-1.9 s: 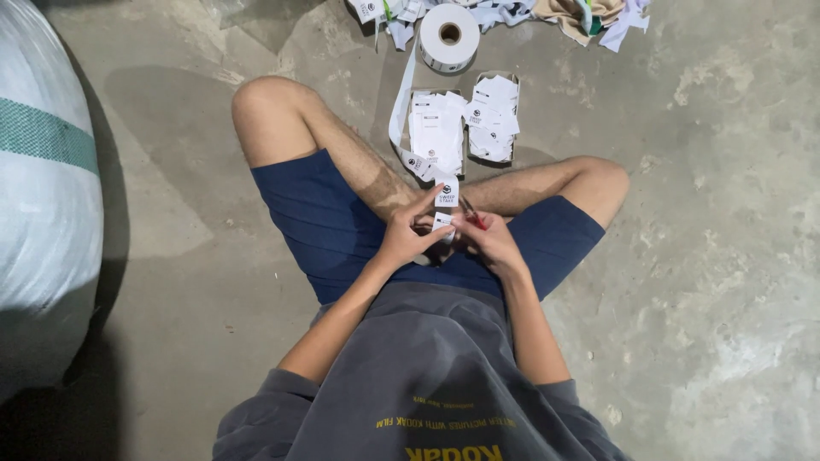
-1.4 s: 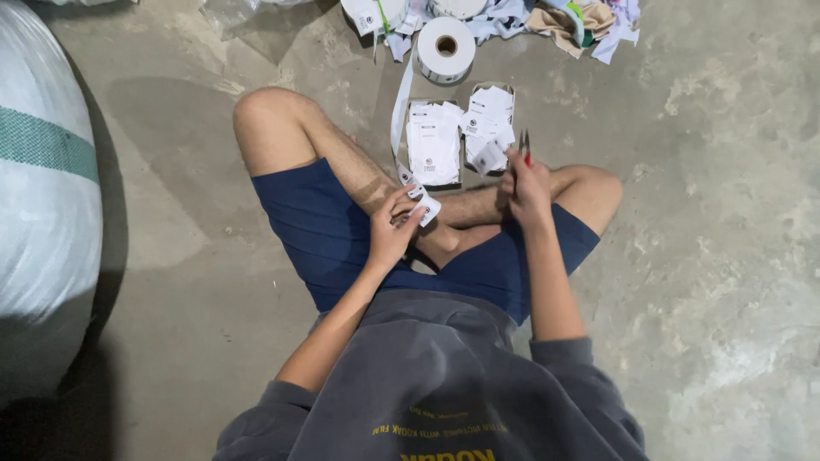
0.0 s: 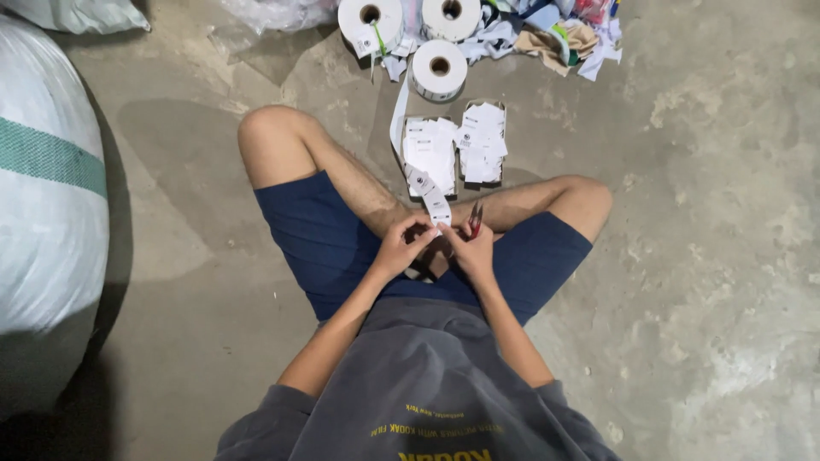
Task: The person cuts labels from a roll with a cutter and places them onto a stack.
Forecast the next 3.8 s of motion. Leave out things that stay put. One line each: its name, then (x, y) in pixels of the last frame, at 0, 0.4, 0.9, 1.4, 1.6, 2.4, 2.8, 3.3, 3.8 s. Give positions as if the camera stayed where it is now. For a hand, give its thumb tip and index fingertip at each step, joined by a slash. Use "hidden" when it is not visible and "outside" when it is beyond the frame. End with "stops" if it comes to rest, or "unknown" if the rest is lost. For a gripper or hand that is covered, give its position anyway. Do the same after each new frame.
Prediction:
red-handled thread snips: (475, 222) (478, 227) (461, 222) (461, 230) stops
long printed label strip: (418, 181) (419, 171) (416, 172) (428, 174) (426, 174) (424, 165) stops
left hand: (439, 233)/(437, 226) (443, 221)/(439, 204) (430, 218)/(425, 199) (444, 233)/(442, 207) (442, 230)/(438, 205) (442, 239)/(442, 210) (441, 236)/(440, 206) (449, 240)/(449, 211) (446, 241)/(446, 213)
right hand: (441, 224)/(468, 237) (444, 228)/(471, 244) (467, 222)/(466, 233) (450, 230)/(450, 225) (457, 228)/(458, 224) (456, 233)/(456, 227) (462, 231)/(461, 228) (456, 234)/(455, 230) (455, 233)/(456, 230)

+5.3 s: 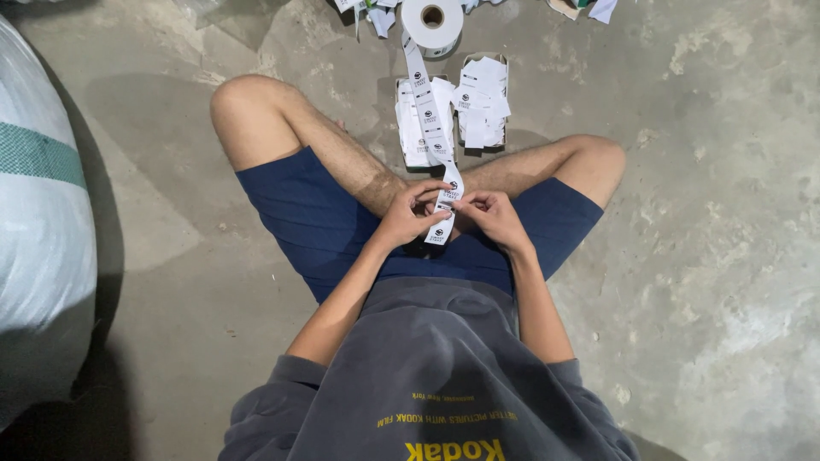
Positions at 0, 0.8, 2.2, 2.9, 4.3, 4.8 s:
red-handled thread snips: (459, 204) (460, 204) (499, 94) (479, 195) stops
long printed label strip: (429, 128) (431, 125) (381, 108) (436, 130) (419, 148) (429, 152)
white printed label: hidden (441, 226) (469, 121) (464, 117) stops
left hand: (449, 216)/(447, 185) (451, 216)/(448, 181) (365, 172)/(359, 163) (448, 215)/(445, 203) (430, 193)/(422, 184) (436, 215)/(420, 176)
right hand: (450, 204)/(451, 203) (455, 205)/(453, 205) (479, 101)/(483, 111) (456, 197)/(462, 212) (478, 194)/(465, 197) (484, 192)/(470, 196)

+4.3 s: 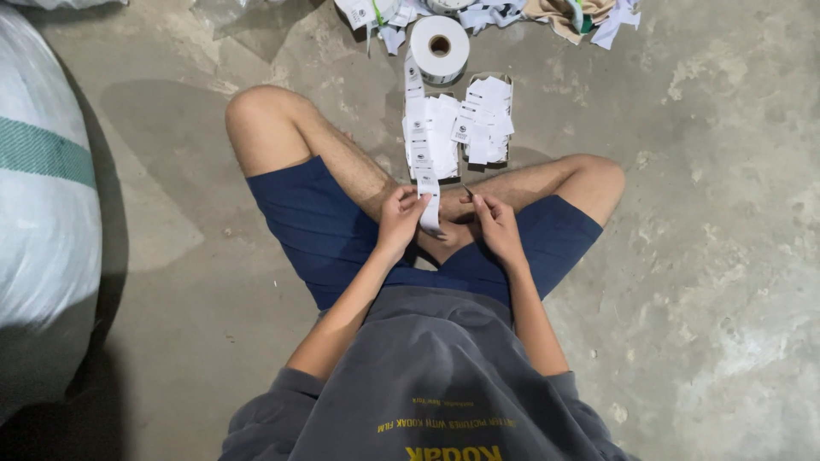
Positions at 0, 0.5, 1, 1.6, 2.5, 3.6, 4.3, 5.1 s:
red-handled thread snips: (471, 197) (474, 197) (479, 197) (466, 219) (464, 223) stops
long printed label strip: (420, 151) (430, 155) (442, 157) (432, 157) stops
left hand: (429, 195)/(422, 186) (435, 215)/(420, 177) (438, 215)/(438, 187) (441, 214)/(440, 185) (448, 232)/(445, 192) (450, 235)/(450, 198) stops
right hand: (476, 196)/(463, 200) (482, 195)/(468, 198) (475, 197)/(469, 201) (444, 227)/(448, 228) (466, 226)/(463, 218) (458, 224)/(457, 223) stops

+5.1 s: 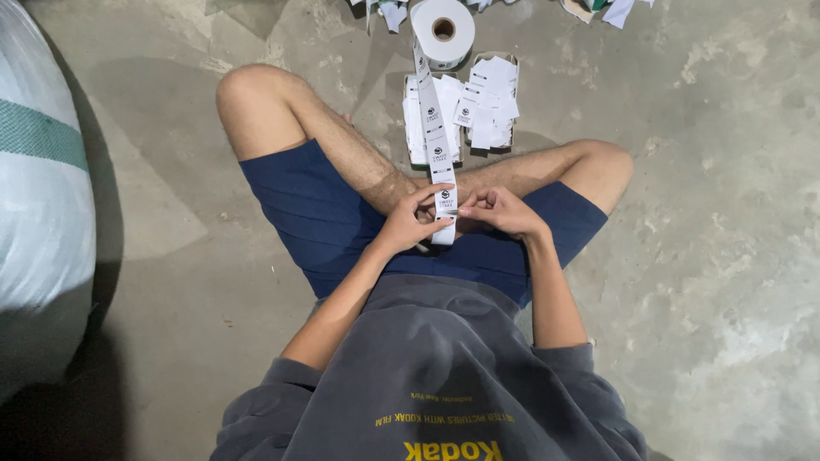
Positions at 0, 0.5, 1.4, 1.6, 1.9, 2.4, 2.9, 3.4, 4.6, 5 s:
red-handled thread snips: (463, 210) (459, 211) (480, 198) (524, 153) (531, 95) (488, 106) hidden hidden (492, 173) (501, 195)
long printed label strip: (437, 146) (436, 145) (429, 124) (419, 128) (426, 125) (398, 113) (397, 133) (404, 126) (434, 129) (440, 146)
white printed label: hidden hidden (451, 220) (479, 168) (497, 99) (465, 115) (468, 114) (474, 117) hidden hidden
left hand: (451, 223)/(452, 185) (455, 228)/(455, 188) (456, 219)/(444, 172) (431, 185)/(432, 167) (430, 192)/(430, 169) (387, 182)/(390, 171) (393, 187)/(400, 179) (397, 187)/(404, 179) (446, 201)/(437, 170) (436, 184)/(443, 181)
right hand: (459, 210)/(459, 211) (455, 211)/(456, 213) (459, 206)/(462, 210) (495, 144)/(501, 161) (511, 86)/(516, 84) (473, 108)/(476, 115) (464, 122)/(470, 110) (477, 129)/(477, 116) (447, 178)/(468, 194) (452, 200)/(492, 213)

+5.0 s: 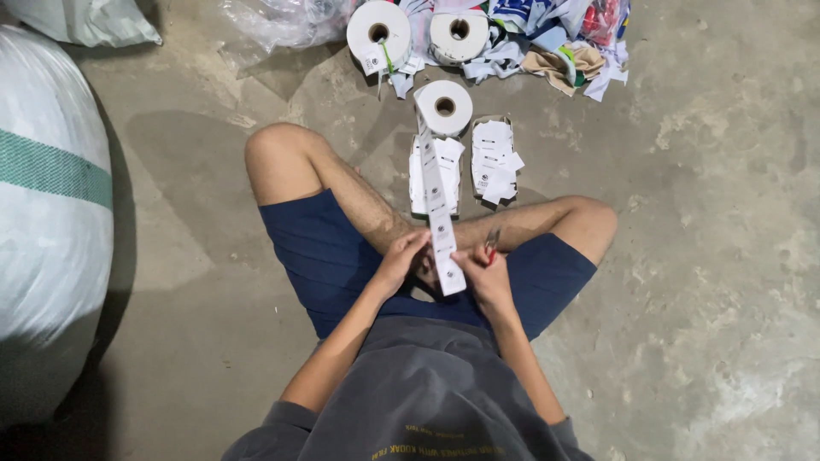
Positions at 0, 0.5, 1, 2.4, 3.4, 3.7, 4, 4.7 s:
red-handled thread snips: (491, 248) (453, 143) (524, 116) (494, 236) (478, 229) (468, 248) (472, 244) (468, 251)
white label roll: (443, 108) (444, 108) (483, 88) stops
long printed label strip: (436, 202) (423, 191) (441, 179) (439, 179) (440, 185) stops
left hand: (431, 236)/(437, 234) (431, 232)/(431, 226) (442, 244)/(444, 231) (449, 240)/(447, 232) (451, 235)/(454, 213) (445, 244)/(449, 220) (446, 248)/(451, 222) (458, 257)/(464, 228)
right hand: (446, 252)/(482, 265) (451, 128)/(452, 139) (507, 109)/(499, 109) (452, 233)/(482, 251) (482, 234)/(472, 226) (461, 248)/(459, 242) (468, 244)/(469, 238) (464, 253)/(463, 246)

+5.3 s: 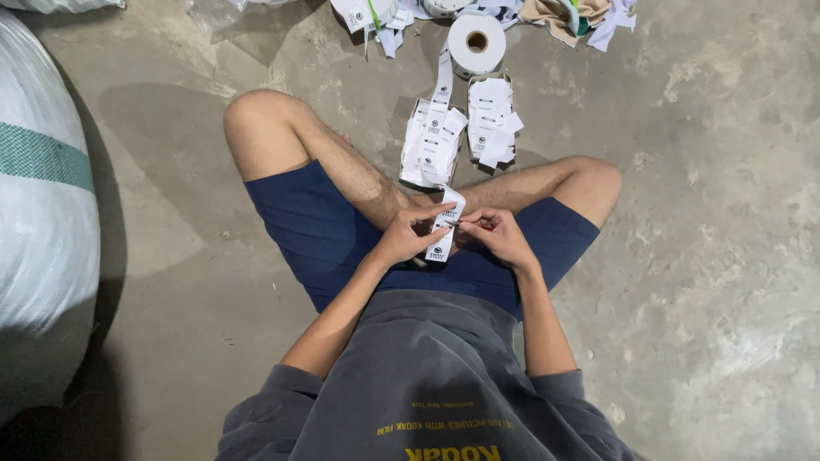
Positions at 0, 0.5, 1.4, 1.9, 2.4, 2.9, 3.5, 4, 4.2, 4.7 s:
red-handled thread snips: (463, 223) (462, 225) (459, 227) (466, 226) (475, 204) (522, 120) (500, 202) (484, 214) stops
long printed label strip: (430, 160) (430, 161) (430, 160) (430, 152) (431, 139) (416, 127) (447, 146) (440, 143) (442, 152) (433, 145)
white printed label: hidden hidden hidden (442, 244) (443, 216) (496, 133) stops
left hand: (450, 230)/(456, 201) (450, 231)/(458, 203) (454, 236)/(460, 208) (454, 235)/(458, 203) (438, 212)/(434, 178) (405, 199)/(374, 160) (446, 216)/(439, 200) (441, 213)/(437, 209) (441, 217)/(436, 210) (441, 214)/(424, 178)
right hand: (458, 226)/(457, 219) (456, 226)/(456, 220) (457, 227)/(458, 227) (459, 227)/(457, 223) (449, 209)/(452, 211) (502, 116)/(511, 126) (464, 201)/(490, 217) (441, 222)/(474, 233) (441, 223)/(475, 234) (449, 214)/(478, 226)

